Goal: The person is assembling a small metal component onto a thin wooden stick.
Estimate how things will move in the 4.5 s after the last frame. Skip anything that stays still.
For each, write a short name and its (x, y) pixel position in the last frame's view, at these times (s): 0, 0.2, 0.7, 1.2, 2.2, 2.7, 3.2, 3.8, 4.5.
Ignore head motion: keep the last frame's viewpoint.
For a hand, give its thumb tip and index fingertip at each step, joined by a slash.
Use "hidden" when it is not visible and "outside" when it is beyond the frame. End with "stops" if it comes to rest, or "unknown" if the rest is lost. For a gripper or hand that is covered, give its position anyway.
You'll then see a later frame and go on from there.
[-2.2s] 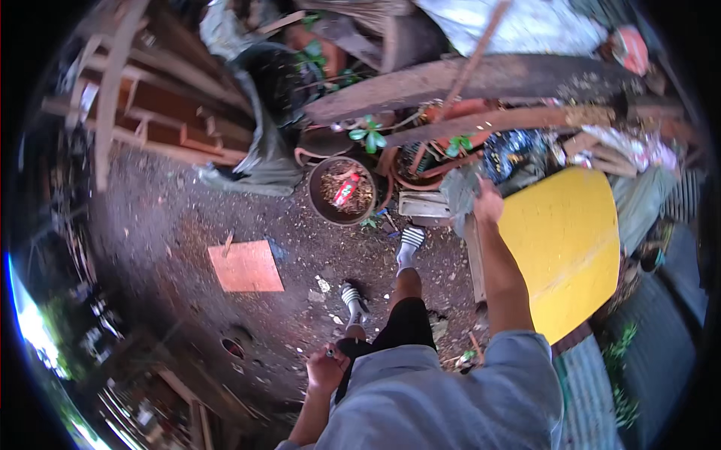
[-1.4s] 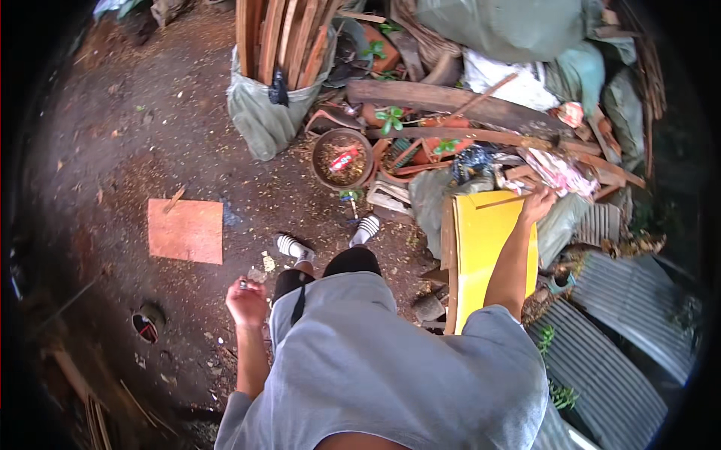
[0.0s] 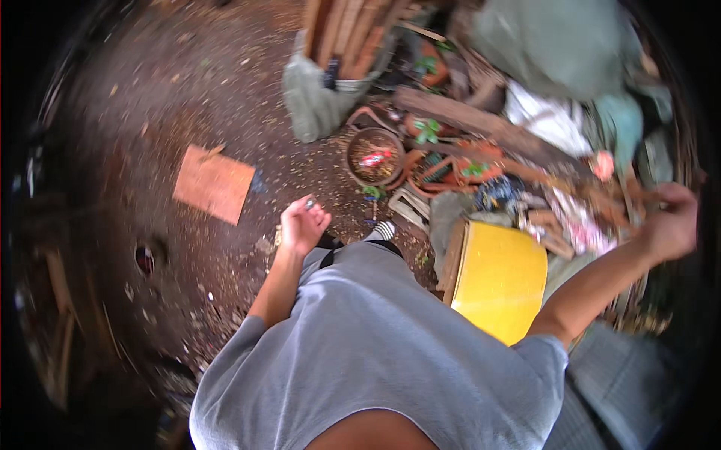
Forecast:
thin wooden stick: (647, 197) (408, 170) (224, 205) (179, 139) (125, 58) (105, 54) (96, 51) (87, 61) (81, 63)
small metal fitting: (310, 205) (269, 204) (182, 212) (158, 171) (111, 90) (93, 79) hidden hidden hidden
left hand: (305, 199)/(310, 197) (261, 203)/(268, 198) (175, 213)/(181, 207) (155, 171)/(161, 167) (112, 84)/(114, 88) (94, 73)/(95, 78) (86, 68)/(86, 73) (79, 79)/(79, 82) (74, 76)/(74, 79)
right hand: (684, 193)/(671, 188) (385, 151)/(383, 149) (198, 202)/(201, 198) (165, 148)/(167, 148) (117, 73)/(121, 74) (102, 63)/(104, 62) (92, 61)/(94, 60) (83, 72)/(85, 71) (78, 71)/(79, 70)

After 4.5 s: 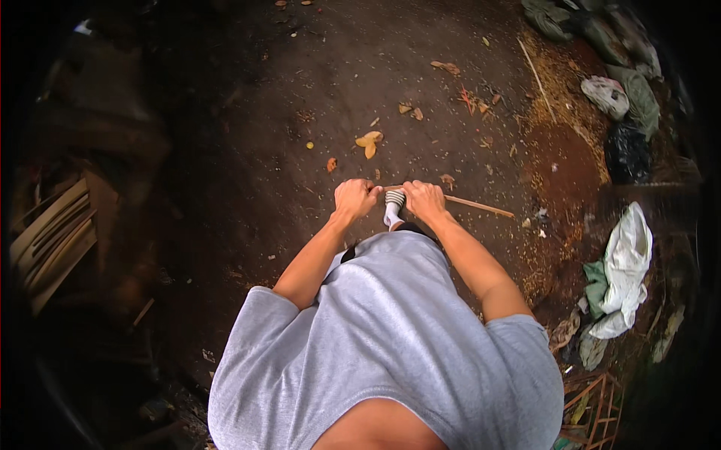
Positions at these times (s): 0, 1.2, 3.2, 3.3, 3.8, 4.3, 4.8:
thin wooden stick: (437, 197) outside hidden hidden outside hidden hidden
left hand: (380, 190)/(372, 195) outside outside outside outside outside outside
right hand: (404, 192)/(409, 192) outside outside outside outside outside outside

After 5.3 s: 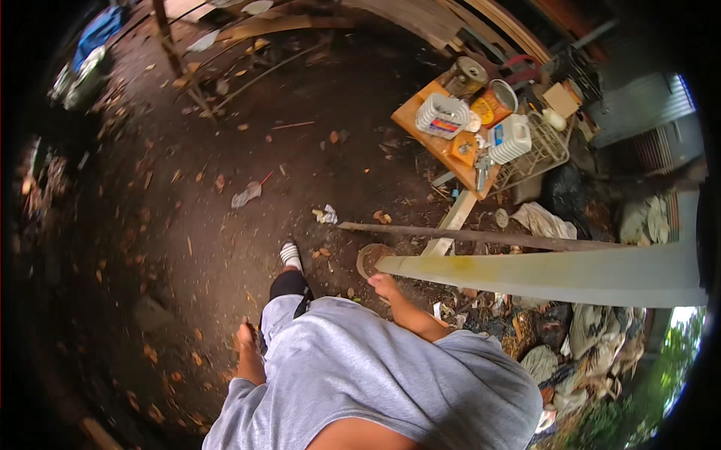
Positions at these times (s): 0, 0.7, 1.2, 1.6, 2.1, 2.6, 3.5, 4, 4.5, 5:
thin wooden stick: hidden (401, 176) (426, 101) (428, 85) (415, 60) (406, 55) (396, 63) (398, 46) (383, 72) (402, 119)
small metal fitting: hidden hidden (394, 68) (396, 53) (382, 33) (363, 30) (371, 35) (375, 38) (369, 56) (411, 99)
left hand: (246, 315)/(248, 327) (343, 130)/(345, 135) (404, 74)/(404, 78) (406, 59)/(404, 63) (393, 39)/(392, 44) (372, 38)/(370, 41) (369, 48)/(366, 56) (381, 44)/(380, 45) (373, 57)/(372, 67) (413, 105)/(413, 103)
right hand: (369, 280)/(370, 279) (399, 149)/(397, 142) (411, 82)/(410, 80) (413, 68)/(411, 68) (398, 54)/(400, 53) (379, 49)/(382, 46) (388, 54)/(391, 53) (393, 45)/(400, 44) (397, 76)/(403, 77) (429, 138)/(433, 139)

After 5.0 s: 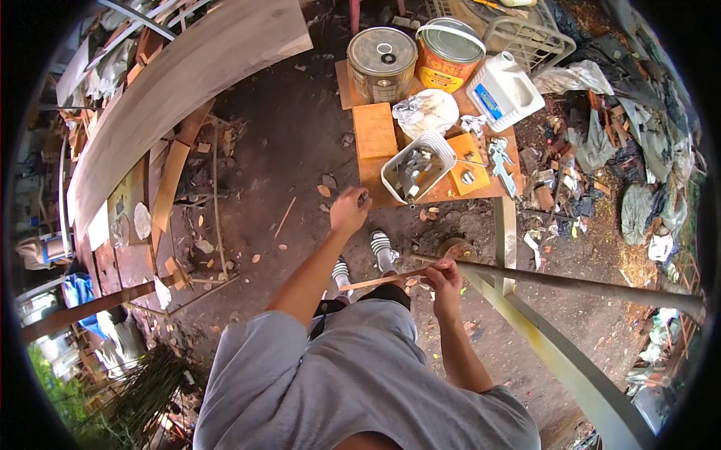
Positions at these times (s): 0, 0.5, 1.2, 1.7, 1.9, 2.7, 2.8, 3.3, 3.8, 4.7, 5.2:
thin wooden stick: (389, 279) (398, 271) (382, 268) (275, 290) (255, 297) (261, 282) (259, 283) (233, 273) (252, 275) (214, 280) (224, 292)
small metal fitting: (363, 199) (376, 138) stops
left hand: (370, 201)/(366, 194) (378, 145)/(377, 134) (362, 185)/(361, 190) (308, 283)/(305, 282) (291, 291)/(286, 288) (286, 264)/(287, 267) (287, 265)/(287, 267) (268, 265)/(266, 265) (268, 255)/(266, 274) (243, 277)/(238, 272) (227, 277)/(243, 288)
right hand: (430, 268)/(436, 266) (442, 264)/(447, 262) (423, 253)/(429, 250) (335, 276)/(337, 269) (312, 284)/(307, 273) (308, 260)/(310, 256) (309, 261)/(310, 254) (289, 262)/(294, 252) (294, 253)/(282, 249) (261, 268)/(271, 265) (243, 280)/(239, 268)

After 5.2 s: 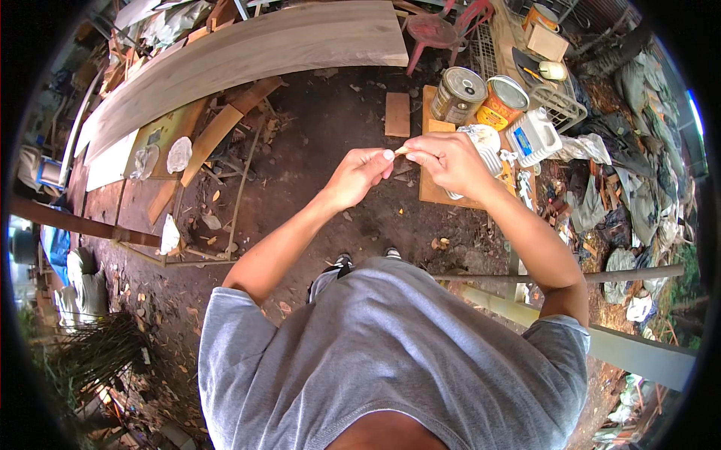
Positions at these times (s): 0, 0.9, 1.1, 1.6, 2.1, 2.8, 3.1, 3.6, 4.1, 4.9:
thin wooden stick: (370, 172) (366, 172) (365, 190) (347, 178) (423, 197) (498, 211) (525, 214) (545, 148) (477, 154) (467, 173)
small metal fitting: (444, 144) (444, 144) (444, 144) (444, 144) (444, 144) (444, 144) (439, 142) (438, 139) (373, 155) (361, 171)
left hand: (392, 153)/(385, 177) (382, 137)/(388, 161) (380, 129)/(388, 149) (337, 128)/(349, 143) (407, 151)/(421, 171) (443, 147)/(439, 139) (444, 148)/(440, 140) (441, 148)/(441, 132) (384, 168)/(372, 149) (372, 184)/(363, 167)
right hand: (413, 156)/(409, 148) (411, 140)/(407, 131) (413, 142)/(409, 134) (419, 183)/(410, 173) (429, 220)/(422, 217) (496, 244)/(498, 232) (535, 239)/(527, 229) (566, 179)/(556, 151) (525, 147)/(504, 151) (501, 173)/(477, 174)

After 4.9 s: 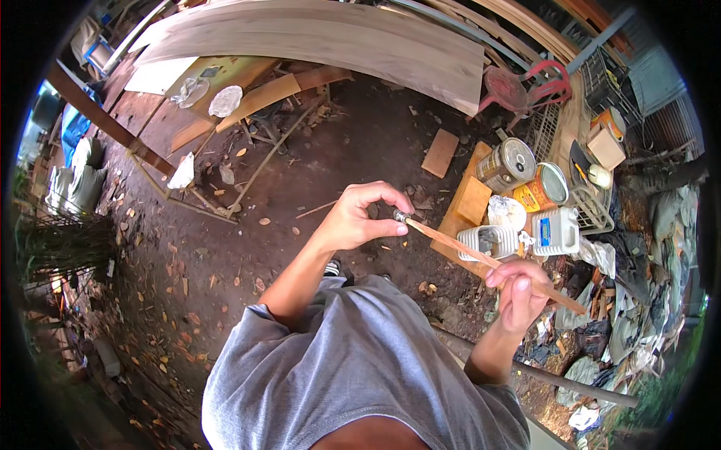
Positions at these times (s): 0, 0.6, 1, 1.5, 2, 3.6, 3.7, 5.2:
thin wooden stick: (496, 264) (504, 252) (497, 256) (483, 278) (489, 261) (506, 299) (504, 298) (483, 291)
small metal fitting: (401, 216) (408, 219) (412, 224) (414, 236) (413, 230) (431, 246) (430, 246) (405, 239)
left hand: (406, 232)/(405, 213) (414, 233)/(417, 215) (418, 238)/(421, 221) (418, 248)/(420, 229) (416, 238)/(417, 227) (430, 259)/(438, 240) (430, 258)/(438, 240) (394, 241)/(404, 226)
right hand: (524, 279)/(503, 269) (520, 253)/(502, 235) (473, 272)/(473, 248) (448, 255)/(433, 263) (452, 255)/(449, 247) (475, 289)/(476, 274) (474, 290)/(476, 275) (455, 283)/(457, 267)

